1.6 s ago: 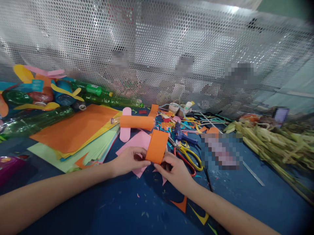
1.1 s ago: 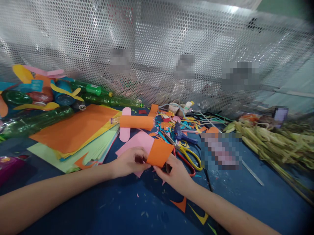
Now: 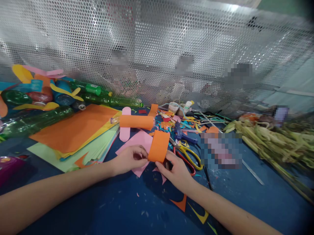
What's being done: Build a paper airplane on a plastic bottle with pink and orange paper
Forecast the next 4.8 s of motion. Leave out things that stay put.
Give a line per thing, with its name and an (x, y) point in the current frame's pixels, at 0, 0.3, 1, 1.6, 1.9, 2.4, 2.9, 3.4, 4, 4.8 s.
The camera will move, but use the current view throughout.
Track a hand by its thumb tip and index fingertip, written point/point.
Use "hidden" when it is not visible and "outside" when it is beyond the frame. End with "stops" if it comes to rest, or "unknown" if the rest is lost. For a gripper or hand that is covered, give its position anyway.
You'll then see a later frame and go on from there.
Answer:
orange paper strip: (159, 147) (159, 147) (155, 144) (154, 143) (152, 144) (153, 147) (154, 148) (152, 144) (147, 145) (147, 147)
left hand: (147, 160)/(148, 162) (151, 165)/(150, 163) (150, 160)/(145, 160) (149, 157)/(148, 160) (150, 159)/(150, 159) (151, 165)/(149, 163) (150, 164)/(152, 164) (149, 158)/(147, 159) (149, 156)/(151, 151) (142, 142)/(143, 144)
right hand: (158, 162)/(161, 166) (158, 162)/(159, 165) (160, 161)/(162, 163) (162, 156)/(163, 159) (162, 156)/(163, 160) (158, 161)/(161, 164) (155, 164)/(159, 165) (161, 158)/(162, 161) (163, 155)/(162, 160) (161, 160)/(159, 156)

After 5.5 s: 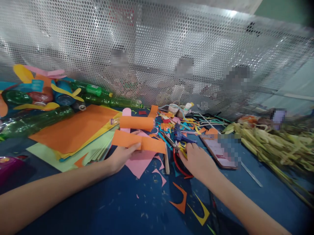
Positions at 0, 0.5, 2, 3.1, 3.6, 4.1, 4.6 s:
orange paper strip: (139, 142) (137, 142) hidden (131, 153) (132, 154) (133, 154) (133, 151)
scissors with red and yellow handles: (179, 153) (179, 149) (165, 175) (162, 180) (162, 180) (161, 180) (160, 176)
right hand: (179, 150)/(184, 151) (180, 150)/(183, 154) (166, 185)/(162, 192) (171, 197)/(160, 195) (169, 203)/(161, 201) (168, 199)/(161, 198) (164, 195)/(162, 193)

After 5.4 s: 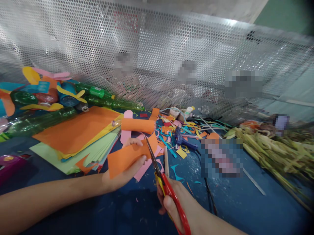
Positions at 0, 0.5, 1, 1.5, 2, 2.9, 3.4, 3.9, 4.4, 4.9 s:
orange paper strip: (128, 159) (129, 157) (134, 143) (137, 147) (139, 148) (158, 182) (156, 178) (156, 180) stops
short orange paper offcut: (153, 143) (153, 143) (153, 143) (156, 154) (165, 155) (168, 147) (164, 134) stops
scissors with red and yellow handles: (161, 178) (162, 177) (181, 152) (184, 154) stops
beige pen: (166, 161) (166, 161) (166, 161) (166, 161) (166, 161) (166, 161) (175, 160) (170, 149) (161, 155) (165, 164)
left hand: (144, 157)/(141, 148) (144, 156)/(143, 146) (143, 148)/(144, 142) (144, 149)/(144, 151) (146, 152)/(147, 148) (153, 182)/(162, 183) (151, 183)/(160, 177) (155, 186)/(160, 175) (149, 160)/(152, 160) (152, 171)/(153, 177)
right hand: (163, 200)/(162, 202) (156, 187)/(156, 193) (182, 154)/(187, 156) (166, 163)/(161, 160) (178, 161)/(168, 155) (172, 141)/(170, 141) (171, 147)/(175, 149) (173, 150)/(174, 154) (169, 156)/(162, 160) (157, 164)/(155, 168)

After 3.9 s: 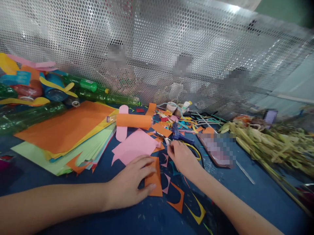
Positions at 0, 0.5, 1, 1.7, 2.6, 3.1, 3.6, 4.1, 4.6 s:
beige pen: (169, 146) (161, 155) (164, 163) (170, 154) (159, 153) (158, 154) (160, 152) (163, 152) (164, 153)
left hand: (152, 183)/(158, 172) (146, 157)/(149, 157) (150, 168)/(151, 174) (152, 193)/(154, 183) (153, 201)/(156, 182) stops
right hand: (170, 146)/(171, 149) (168, 153)/(160, 157) (155, 161)/(153, 165) (165, 150)/(167, 157) (156, 154)/(162, 160) (155, 155)/(162, 161) (157, 153)/(163, 160) (162, 153)/(168, 159) (163, 153)/(169, 159)

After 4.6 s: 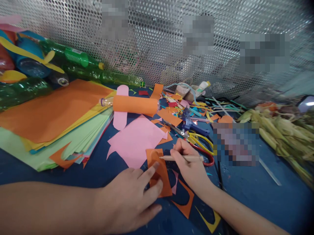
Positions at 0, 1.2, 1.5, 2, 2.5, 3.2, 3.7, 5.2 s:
orange paper strip: (159, 172) (159, 177) (159, 183) (160, 183) (163, 182) stops
beige pen: (181, 159) (187, 151) (186, 151) (186, 156) (183, 156) stops
left hand: (157, 207)/(160, 184) (160, 217)/(160, 178) (162, 218)/(160, 175) (158, 213)/(161, 176) (159, 209)/(163, 173) (160, 203)/(164, 173) stops
right hand: (172, 149)/(181, 158) (184, 140)/(178, 143) (183, 140)/(177, 145) (172, 145)/(180, 156) (171, 145)/(178, 155) (167, 147)/(177, 157) (166, 147)/(175, 156) (171, 146)/(180, 157)

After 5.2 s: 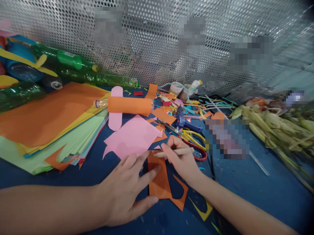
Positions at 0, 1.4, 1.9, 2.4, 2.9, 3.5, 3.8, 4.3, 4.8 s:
beige pen: (174, 153) (179, 150) (186, 145) (185, 146) (183, 145) (171, 155) (170, 156) (175, 152) (177, 149)
left hand: (154, 197)/(159, 168) (154, 198)/(159, 169) (148, 186)/(159, 157) (138, 158)/(151, 150) (148, 186)/(150, 190) (149, 194)/(156, 180) (150, 193)/(156, 178) (149, 192)/(158, 176) (136, 152)/(145, 148)
right hand: (164, 144)/(173, 153) (170, 144)/(179, 152) (178, 133)/(181, 144) (176, 133)/(177, 144) (175, 131)/(176, 145) (158, 148)/(167, 154) (157, 150)/(166, 156) (164, 144)/(171, 151) (174, 140)/(175, 145)

